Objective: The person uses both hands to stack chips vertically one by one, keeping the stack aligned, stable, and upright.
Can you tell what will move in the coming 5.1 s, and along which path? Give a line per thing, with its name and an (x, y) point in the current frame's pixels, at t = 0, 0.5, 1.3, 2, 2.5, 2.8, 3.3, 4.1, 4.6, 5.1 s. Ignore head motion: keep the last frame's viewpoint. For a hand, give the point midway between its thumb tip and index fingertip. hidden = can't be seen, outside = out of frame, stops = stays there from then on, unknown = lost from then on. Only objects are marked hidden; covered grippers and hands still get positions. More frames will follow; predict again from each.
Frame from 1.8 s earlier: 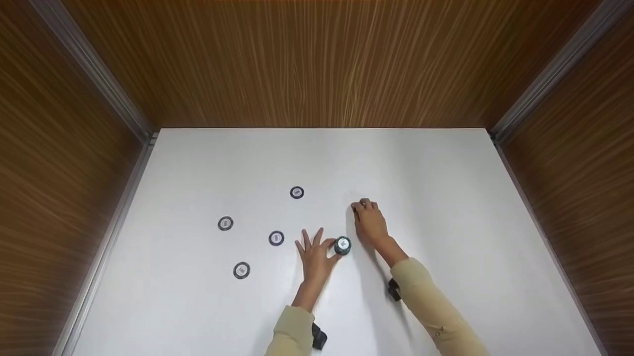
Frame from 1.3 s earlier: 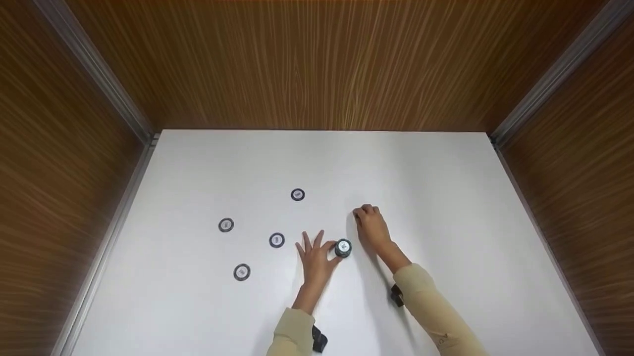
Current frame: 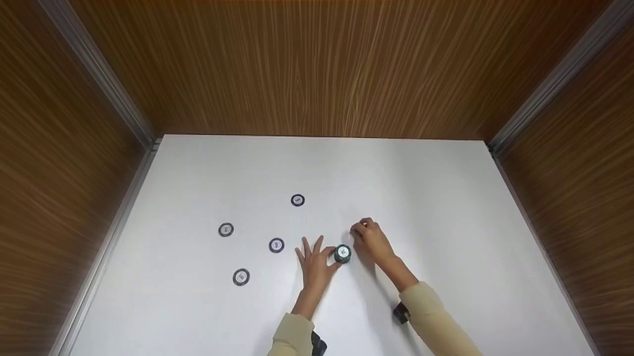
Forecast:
blue poker chip: (357, 232) (355, 237) (348, 246) (340, 255) stops
right hand: (359, 230) (358, 235) (351, 245) (343, 255) stops

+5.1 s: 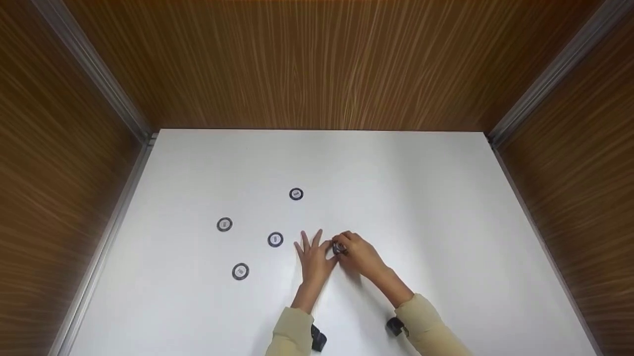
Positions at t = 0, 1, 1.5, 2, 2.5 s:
left hand: (341, 248) (341, 248) (343, 248) (343, 248) (322, 244)

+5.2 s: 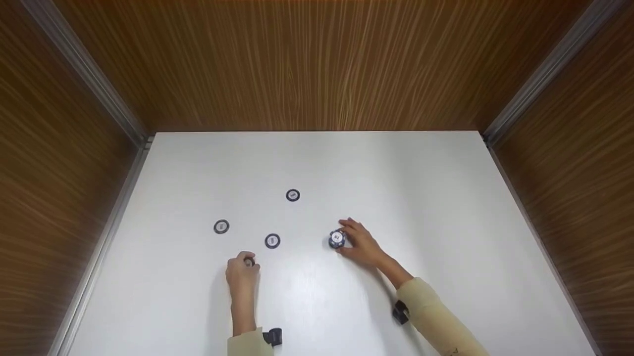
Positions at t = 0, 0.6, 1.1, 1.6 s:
black poker chip: (249, 262) (267, 254) (283, 248) (296, 242)
left hand: (261, 258) (279, 247) (295, 242) (308, 237)

